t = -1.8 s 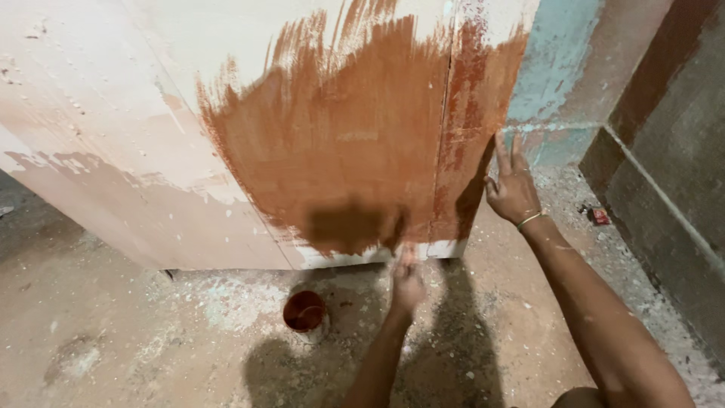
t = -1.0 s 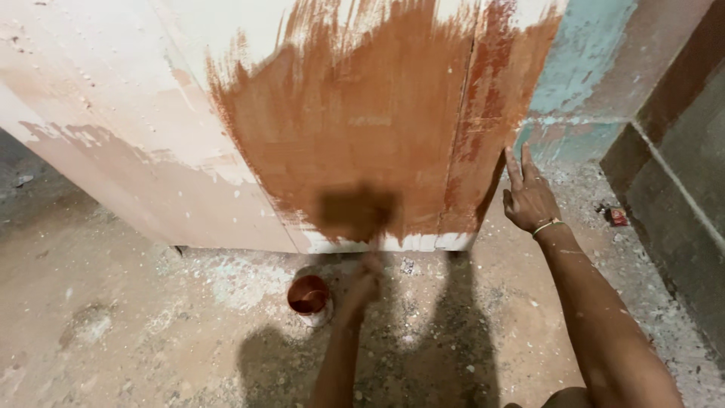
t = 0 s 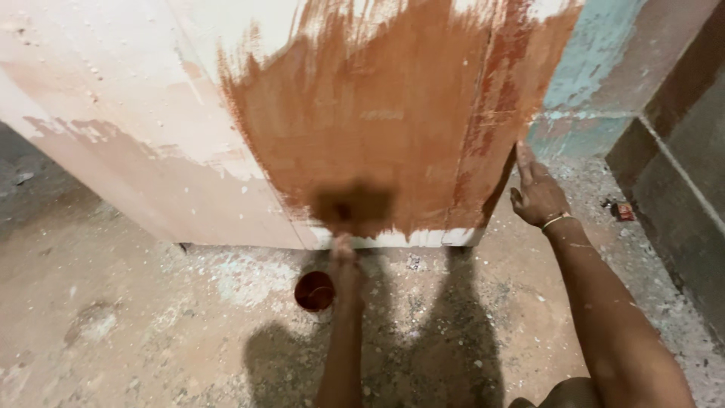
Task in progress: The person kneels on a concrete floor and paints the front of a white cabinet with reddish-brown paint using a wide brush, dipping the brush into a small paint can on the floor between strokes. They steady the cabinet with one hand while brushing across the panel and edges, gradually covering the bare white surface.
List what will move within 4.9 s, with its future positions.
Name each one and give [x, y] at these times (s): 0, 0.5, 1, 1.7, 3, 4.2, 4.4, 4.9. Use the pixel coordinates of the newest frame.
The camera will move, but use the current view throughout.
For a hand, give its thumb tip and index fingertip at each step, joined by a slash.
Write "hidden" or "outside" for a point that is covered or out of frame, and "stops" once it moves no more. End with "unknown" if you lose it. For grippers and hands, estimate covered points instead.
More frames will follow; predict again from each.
wide paintbrush: [343, 227] [442, 242] [289, 249] [339, 231] [500, 241] [410, 235] [403, 239] [449, 221]
left hand: [350, 250]/[347, 238] [429, 270]/[431, 257] [313, 255]/[306, 245] [353, 248]/[344, 235] [399, 218]/[390, 198] [363, 200]/[348, 166] [373, 178]/[357, 147] [381, 173]/[370, 148]
right hand: [513, 190]/[522, 141] [515, 192]/[520, 142] [515, 193]/[519, 146] [512, 196]/[517, 148] [492, 247]/[480, 238] [424, 243]/[412, 260] [408, 248]/[404, 248] [449, 238]/[456, 228]

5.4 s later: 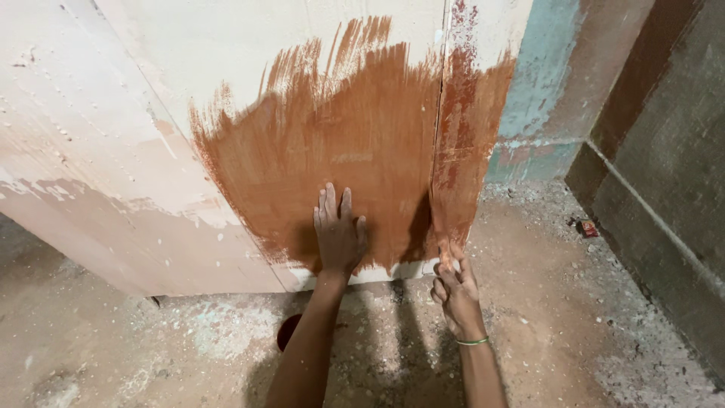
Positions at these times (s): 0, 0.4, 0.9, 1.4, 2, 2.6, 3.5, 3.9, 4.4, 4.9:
wide paintbrush: [443, 236] [437, 284] [442, 231] [472, 252] [405, 289] [363, 196] [377, 190] [398, 221] [415, 271] [429, 177]
left hand: [361, 217]/[345, 190] [359, 228]/[340, 198] [360, 228]/[341, 199] [359, 229]/[339, 198] [339, 229]/[324, 194] [326, 233]/[307, 194] [325, 217]/[308, 181] [346, 199]/[317, 162] [365, 204]/[338, 164] [364, 205]/[337, 165]
right hand: [442, 268]/[449, 243] [437, 287]/[428, 276] [448, 265]/[447, 239] [455, 272]/[472, 260] [403, 296]/[407, 280] [361, 239]/[368, 206] [386, 254]/[377, 209] [407, 260]/[399, 227] [426, 282]/[414, 260] [431, 236]/[430, 193]

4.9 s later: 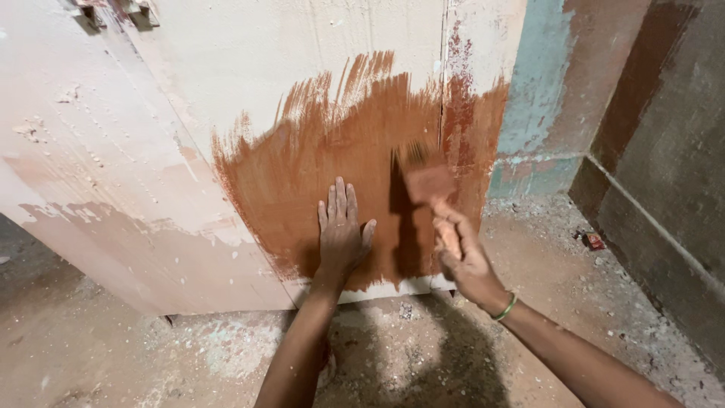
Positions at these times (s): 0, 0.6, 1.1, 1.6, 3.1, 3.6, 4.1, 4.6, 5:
wide paintbrush: [435, 195] [431, 201] [413, 290] [405, 238] [421, 195] [413, 274] [414, 230] [422, 201] [412, 274]
right hand: [439, 252]/[436, 210] [434, 257]/[434, 215] [413, 299]/[406, 292] [410, 280]/[403, 242] [444, 248]/[422, 230] [432, 289]/[406, 269] [439, 272]/[416, 254] [434, 246]/[412, 228] [433, 289]/[414, 282]

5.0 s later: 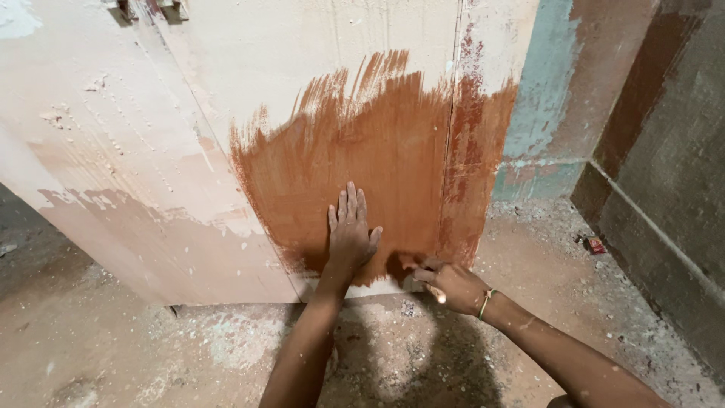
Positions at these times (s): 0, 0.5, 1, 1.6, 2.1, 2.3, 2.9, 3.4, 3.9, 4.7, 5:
wide paintbrush: [417, 270] [428, 230] [431, 202] [429, 206] [411, 252] [395, 182] [345, 257] [330, 208] [308, 194] [325, 169] [356, 258]
left hand: [379, 229]/[358, 190] [379, 229]/[358, 190] [379, 229]/[357, 190] [379, 230]/[357, 190] [373, 220]/[354, 184] [347, 209]/[324, 176] [320, 214]/[311, 182] [289, 222]/[274, 192] [272, 227]/[257, 198] [278, 220]/[260, 191] [307, 215]/[292, 184]
right hand: [437, 285]/[418, 278] [450, 261]/[423, 249] [452, 244]/[426, 231] [442, 245]/[422, 232] [428, 275]/[407, 268] [412, 217]/[388, 208] [348, 273]/[334, 259] [340, 239]/[328, 227] [330, 228]/[307, 220] [335, 212]/[320, 196] [364, 270]/[346, 261]

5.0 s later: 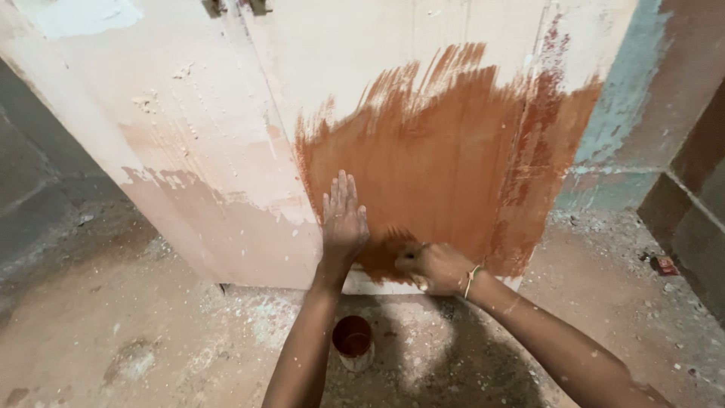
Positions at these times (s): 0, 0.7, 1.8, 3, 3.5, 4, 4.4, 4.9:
wide paintbrush: [407, 256] [480, 236] [525, 163] [474, 234] [471, 203] [492, 152] [452, 226] [428, 205]
left hand: [361, 209]/[348, 176] [434, 201]/[417, 163] [435, 205]/[418, 166] [434, 205]/[414, 165] [432, 209]/[412, 168] [432, 210]/[413, 168] [426, 205]/[407, 166] [394, 206]/[379, 169]
right hand: [415, 268]/[397, 258] [504, 256]/[484, 251] [526, 205]/[520, 187] [497, 246]/[463, 233] [496, 235]/[463, 220] [500, 200]/[474, 183] [465, 247]/[446, 237] [451, 241]/[425, 228]

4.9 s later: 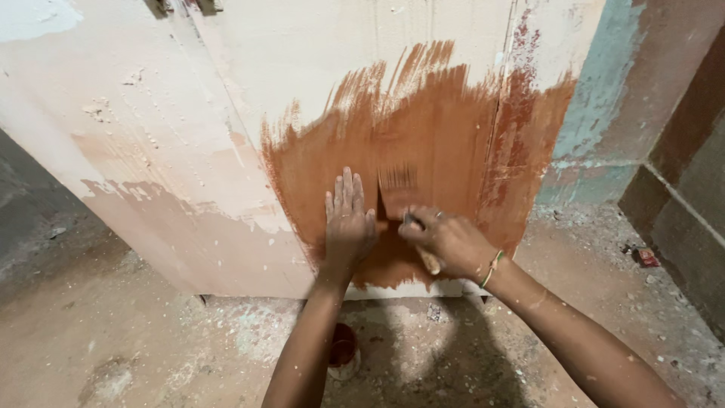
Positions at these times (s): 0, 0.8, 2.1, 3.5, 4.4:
wide paintbrush: [406, 211] [373, 253] [344, 210] [453, 187] [453, 239]
left hand: [371, 212]/[354, 175] [346, 216]/[328, 181] [299, 226]/[281, 195] [386, 210]/[371, 173] [391, 212]/[374, 174]
right hand: [430, 247]/[404, 235] [386, 270]/[367, 258] [358, 243]/[344, 227] [473, 235]/[447, 213] [475, 264]/[451, 250]

